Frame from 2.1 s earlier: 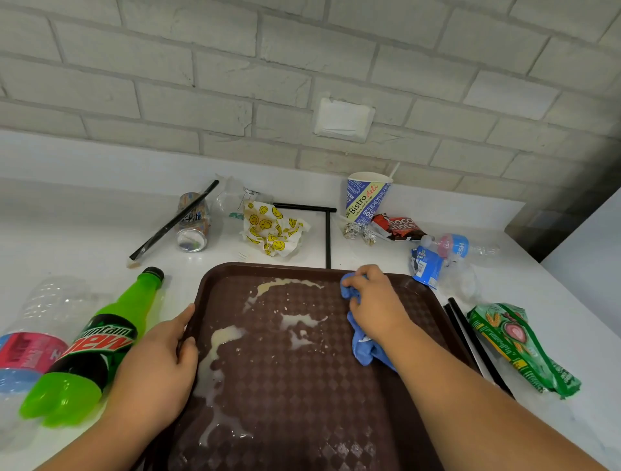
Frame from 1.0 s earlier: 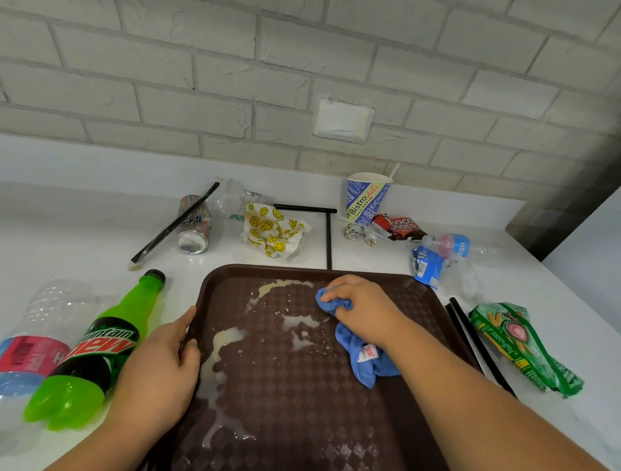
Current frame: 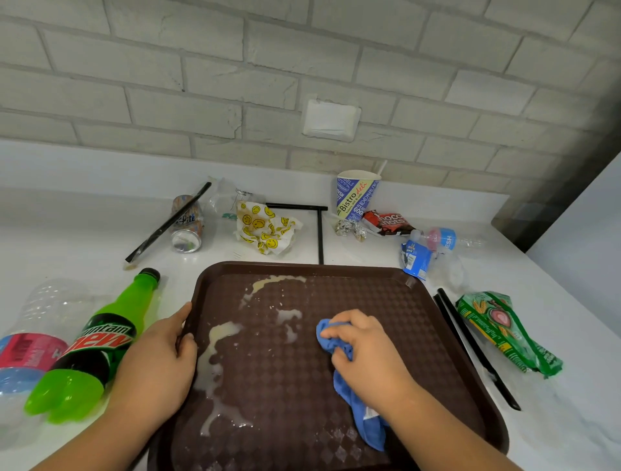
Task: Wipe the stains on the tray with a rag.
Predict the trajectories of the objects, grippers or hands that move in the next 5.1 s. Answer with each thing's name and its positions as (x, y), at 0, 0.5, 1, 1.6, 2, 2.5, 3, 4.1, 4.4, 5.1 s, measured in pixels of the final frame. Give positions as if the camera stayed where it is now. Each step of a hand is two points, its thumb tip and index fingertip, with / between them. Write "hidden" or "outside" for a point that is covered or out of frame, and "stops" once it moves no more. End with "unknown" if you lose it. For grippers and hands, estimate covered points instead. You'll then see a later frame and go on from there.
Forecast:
blue rag: (347, 384) (336, 387) (323, 374) (346, 342) (329, 342) (324, 347) (279, 344) (349, 332) (338, 326) (318, 324)
right hand: (336, 342)/(316, 330) (310, 344)/(290, 333) (298, 335)/(279, 322) (329, 303)/(315, 292) (306, 310)/(290, 297) (299, 315)/(280, 309) (274, 347)/(252, 337) (341, 290)/(334, 274) (339, 287)/(337, 270) (309, 288)/(295, 273)

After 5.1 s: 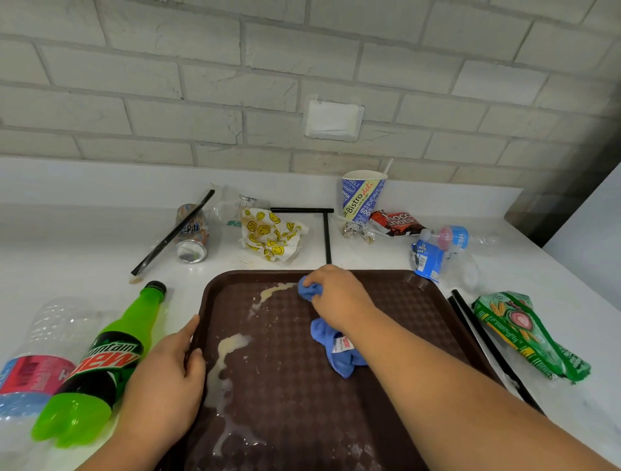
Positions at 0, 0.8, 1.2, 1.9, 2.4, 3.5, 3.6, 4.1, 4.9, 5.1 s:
blue rag: (329, 332) (316, 325) (306, 324) (300, 332) (296, 329) (266, 350) (278, 360) (311, 334) (377, 285) (325, 285)
right hand: (318, 294)/(302, 280) (306, 293)/(285, 280) (296, 297)/(279, 289) (282, 305)/(259, 298) (286, 318)/(264, 308) (265, 349)/(239, 342) (270, 344)/(243, 344) (290, 298)/(261, 288) (385, 285)/(380, 276) (331, 280)/(331, 276)

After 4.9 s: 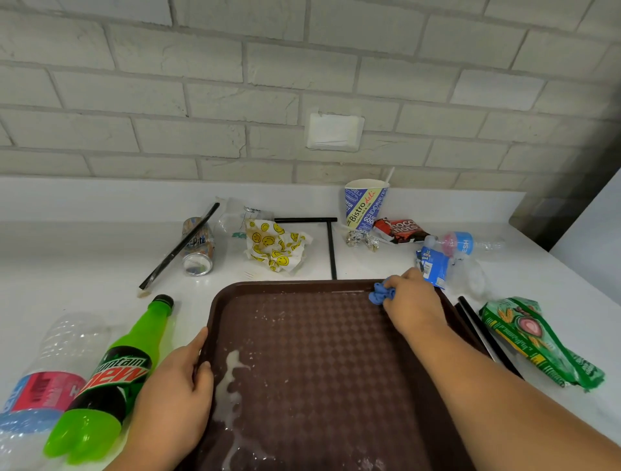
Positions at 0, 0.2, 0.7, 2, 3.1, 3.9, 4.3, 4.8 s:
blue rag: (382, 293) (331, 295) (379, 289) (240, 349) (253, 369) (244, 386) (253, 391) (223, 383)
left hand: (209, 362)/(209, 321) (208, 360)/(207, 319) (207, 360)/(205, 319) (202, 355)/(207, 319) (201, 357)/(205, 322) (197, 387)/(203, 350) (194, 409)/(204, 370) (198, 407)/(208, 375)
right hand: (390, 294)/(385, 284) (337, 290)/(336, 285) (380, 287)/(380, 277) (249, 348)/(230, 340) (258, 370)/(240, 363) (257, 391)/(235, 379) (257, 389)/(238, 382) (238, 393)/(215, 374)

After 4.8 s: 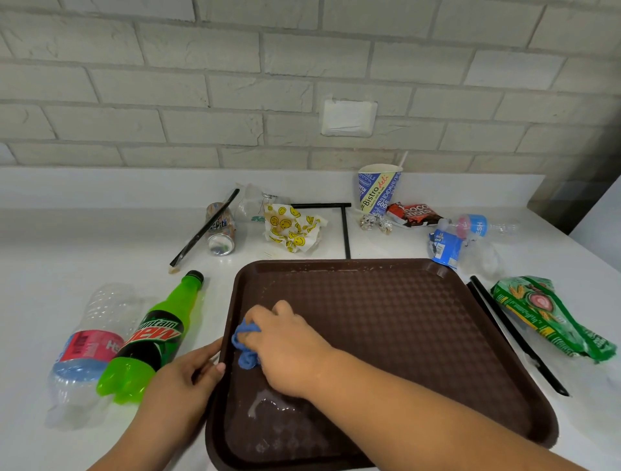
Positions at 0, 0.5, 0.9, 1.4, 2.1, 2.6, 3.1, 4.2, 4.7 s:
blue rag: (247, 346) (248, 352) (255, 375) (269, 384) (251, 346) (245, 392) (308, 394) (416, 391) (255, 420)
right hand: (260, 354)/(240, 338) (256, 349)/(232, 344) (271, 372)/(242, 377) (284, 375)/(255, 387) (261, 350)/(238, 333) (255, 388)/(226, 385) (320, 380)/(288, 390) (422, 416)/(385, 362) (268, 435)/(247, 417)

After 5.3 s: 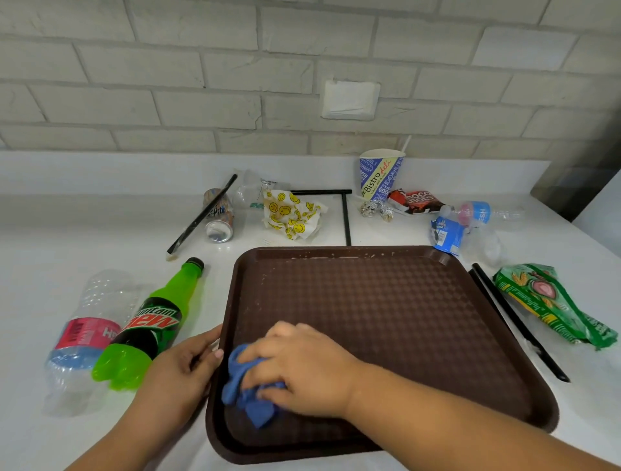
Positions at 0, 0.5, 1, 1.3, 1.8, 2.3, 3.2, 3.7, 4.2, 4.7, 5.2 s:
blue rag: (251, 386) (249, 350) (253, 357) (250, 354) (248, 353) (250, 314) (322, 355) (402, 316) (418, 267) (362, 266) (410, 263)
left hand: (233, 350)/(239, 328) (225, 347)/(237, 330) (230, 349)/(239, 327) (227, 349)/(238, 330) (230, 351)/(236, 327) (223, 348)/(236, 326) (231, 348)/(237, 324) (225, 350)/(236, 325) (235, 312)/(233, 284) stops
right hand: (257, 392)/(240, 385) (251, 353)/(235, 340) (258, 362)/(236, 354) (253, 360)/(236, 349) (248, 357)/(231, 348) (253, 312)/(244, 295) (331, 359)/(312, 353) (401, 317)/(388, 309) (420, 249)/(417, 247) (368, 255)/(366, 246) (402, 251)/(408, 252)

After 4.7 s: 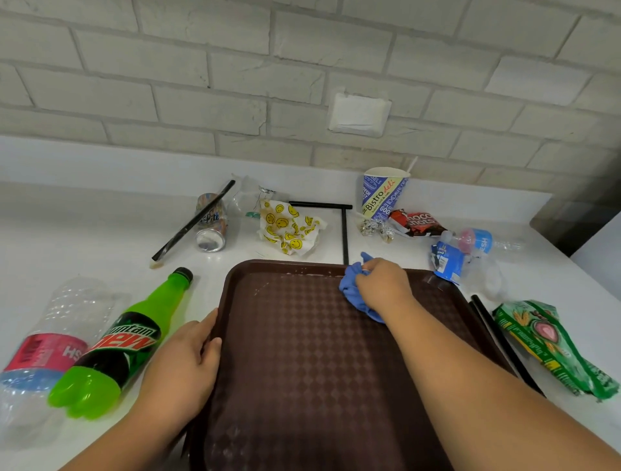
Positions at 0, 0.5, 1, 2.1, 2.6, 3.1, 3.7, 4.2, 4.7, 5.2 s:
blue rag: (358, 288) (408, 290) (327, 280) (402, 285) (371, 294) (305, 292) (289, 282) (241, 299) (252, 290) (261, 312)
right hand: (366, 278)/(364, 268) (401, 277)/(407, 279) (325, 268)/(340, 254) (408, 279)/(407, 274) (360, 276)/(372, 266) (297, 276)/(312, 260) (283, 278)/(294, 260) (247, 315)/(242, 305) (254, 309)/(251, 286) (264, 318)/(257, 304)

